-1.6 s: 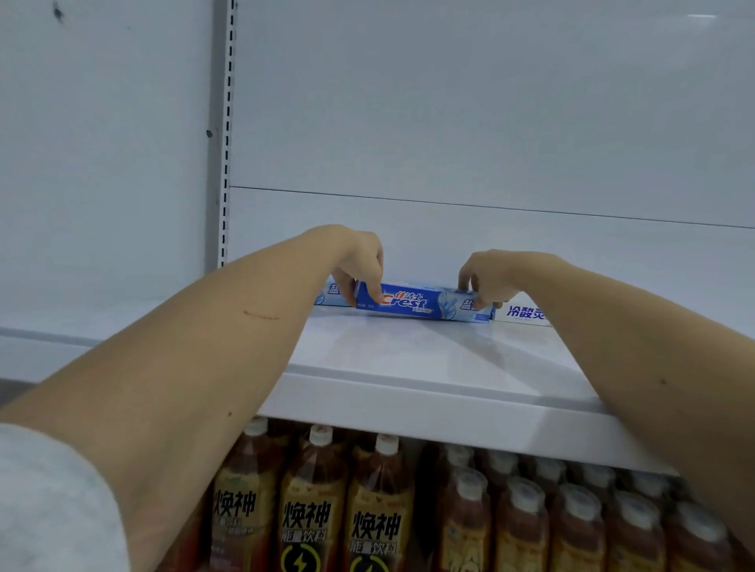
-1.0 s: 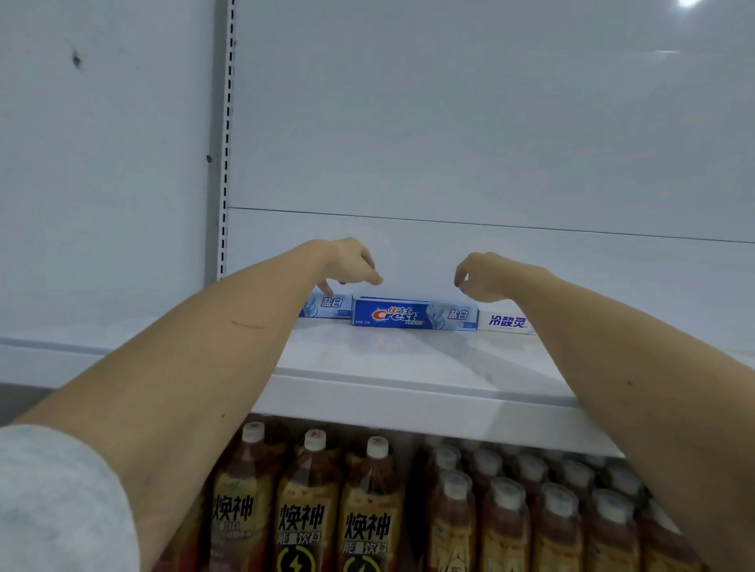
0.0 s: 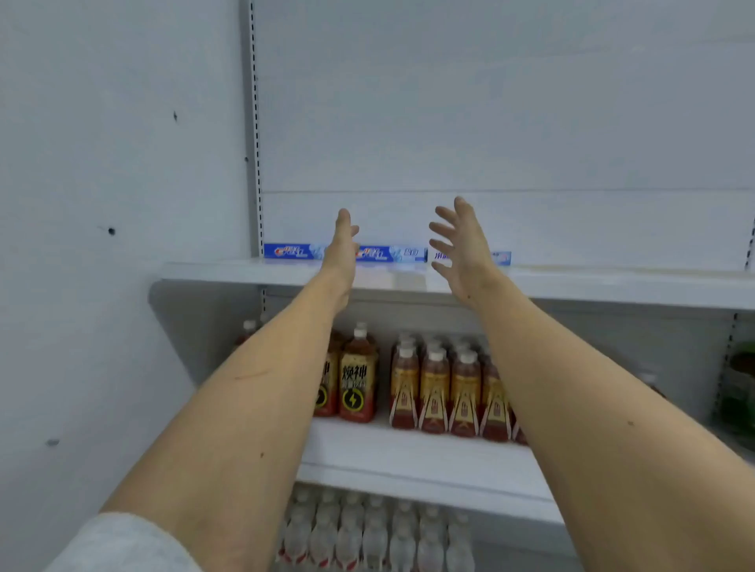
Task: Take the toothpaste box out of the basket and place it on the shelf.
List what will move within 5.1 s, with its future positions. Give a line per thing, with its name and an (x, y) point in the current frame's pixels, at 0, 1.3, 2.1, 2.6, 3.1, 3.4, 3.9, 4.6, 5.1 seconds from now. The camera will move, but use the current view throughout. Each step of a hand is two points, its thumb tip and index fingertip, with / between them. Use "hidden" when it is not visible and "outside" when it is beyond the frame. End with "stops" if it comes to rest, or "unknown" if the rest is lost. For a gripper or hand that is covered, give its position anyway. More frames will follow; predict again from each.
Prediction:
left hand: (342, 217)/(359, 232) outside outside outside outside outside outside outside outside
right hand: (453, 205)/(432, 213) outside outside outside outside outside outside outside outside

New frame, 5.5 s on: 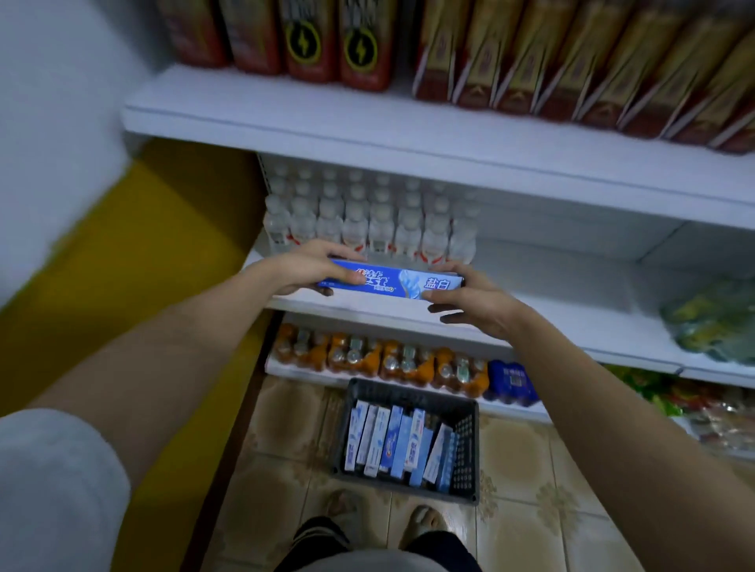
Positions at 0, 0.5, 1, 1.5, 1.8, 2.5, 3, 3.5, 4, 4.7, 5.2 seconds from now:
blue Crest toothpaste box: (392, 281) (383, 77) outside outside outside outside outside outside outside outside hidden
left hand: (367, 280)/(366, 263) (329, 51)/(333, 38) outside outside outside outside outside outside unknown
right hand: (424, 296)/(429, 275) (438, 87)/(454, 74) outside outside outside outside outside outside unknown

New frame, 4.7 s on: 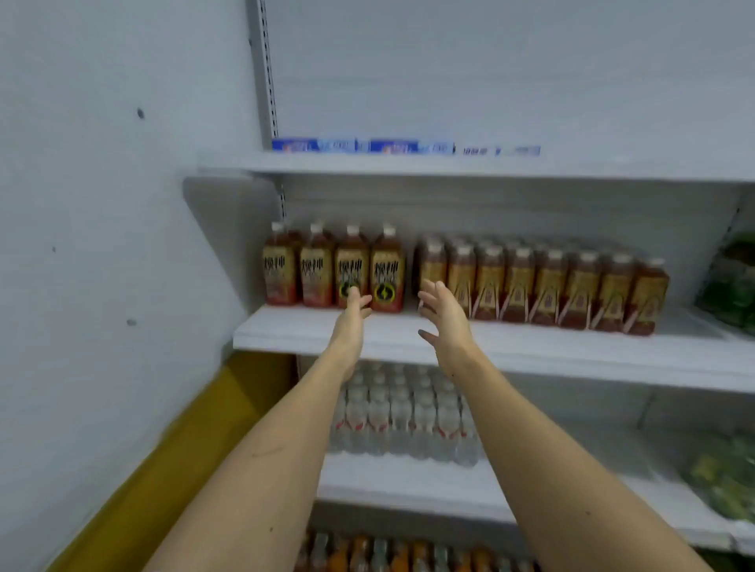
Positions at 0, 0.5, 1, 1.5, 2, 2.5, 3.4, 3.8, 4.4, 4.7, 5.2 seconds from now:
blue Crest toothpaste box: hidden outside outside outside outside outside outside outside (382, 494) (374, 365) (358, 205)
left hand: (353, 297)/(371, 306) (387, 472)/(397, 482) outside outside outside outside outside outside (371, 490)/(373, 487) (342, 370)/(353, 364) (317, 194)/(332, 185)
right hand: (434, 294)/(420, 290) (459, 489)/(446, 488) outside outside outside outside outside outside (426, 469)/(420, 461) (419, 361)/(418, 349) (412, 225)/(410, 198)

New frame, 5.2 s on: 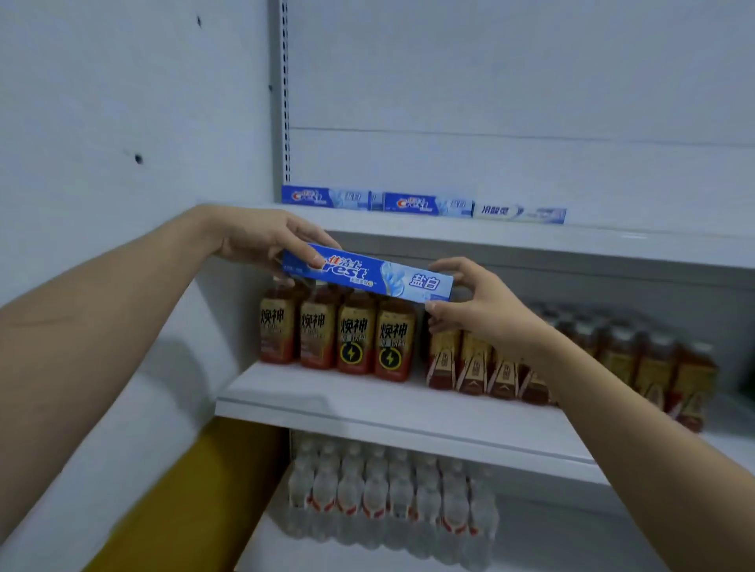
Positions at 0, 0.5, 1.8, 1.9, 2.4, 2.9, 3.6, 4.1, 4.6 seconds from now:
blue Crest toothpaste box: (367, 274) (416, 189) (422, 203) stops
left hand: (321, 261)/(339, 250) (372, 185)/(366, 171) (397, 206)/(401, 193) (401, 201)/(404, 191) (419, 145)/(410, 163) (407, 141)/(415, 165) (374, 440)/(390, 446) outside outside
right hand: (429, 304)/(428, 271) (485, 203)/(484, 174) (468, 198)/(466, 201) (469, 197)/(467, 199) (494, 155)/(485, 175) (526, 160)/(497, 173) (503, 457)/(473, 451) outside outside

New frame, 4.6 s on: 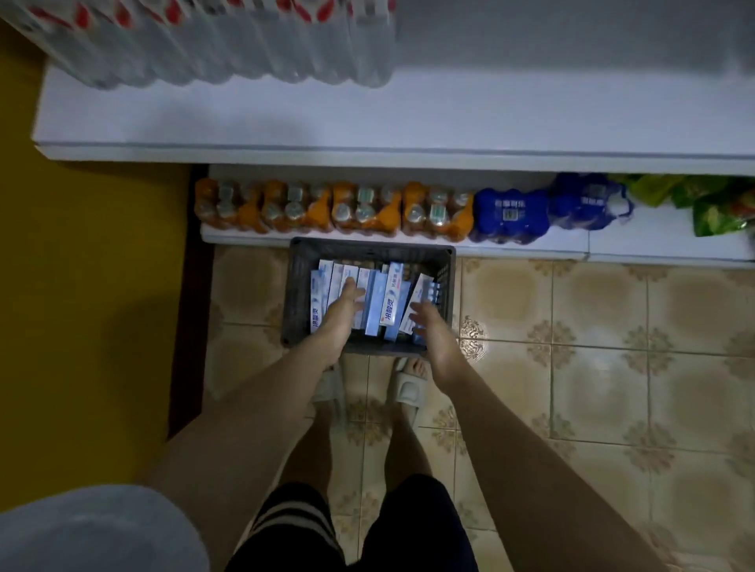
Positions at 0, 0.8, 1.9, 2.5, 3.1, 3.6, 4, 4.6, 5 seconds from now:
blue Crest toothpaste box: (432, 300) (429, 307) (399, 304) (366, 290) (255, 241) hidden hidden hidden hidden
left hand: (352, 280)/(367, 294) (408, 317)/(410, 323) (380, 297)/(387, 304) (360, 257)/(366, 266) (294, 188)/(307, 219) unknown
right hand: (420, 301)/(408, 306) (416, 322)/(424, 325) (407, 309)/(399, 311) (385, 303)/(377, 312) (304, 163)/(296, 159) unknown

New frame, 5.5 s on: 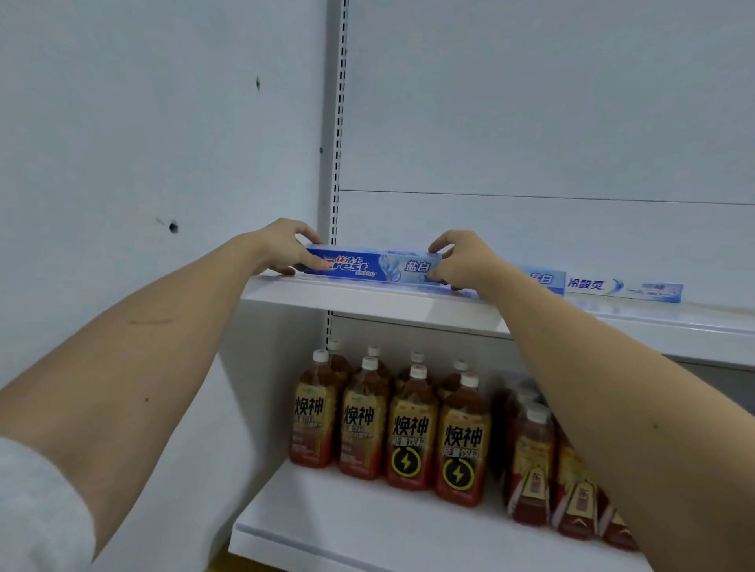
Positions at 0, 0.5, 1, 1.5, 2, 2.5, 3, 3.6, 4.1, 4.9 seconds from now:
left hand: (332, 264)/(322, 248) (339, 265)/(323, 254) (354, 224)/(332, 238) (418, 196)/(400, 228) (486, 469)/(469, 454) outside outside outside outside outside
right hand: (434, 276)/(429, 255) (430, 269)/(422, 265) (442, 259)/(443, 253) (567, 222)/(526, 227) (633, 511)/(561, 485) outside outside outside outside outside

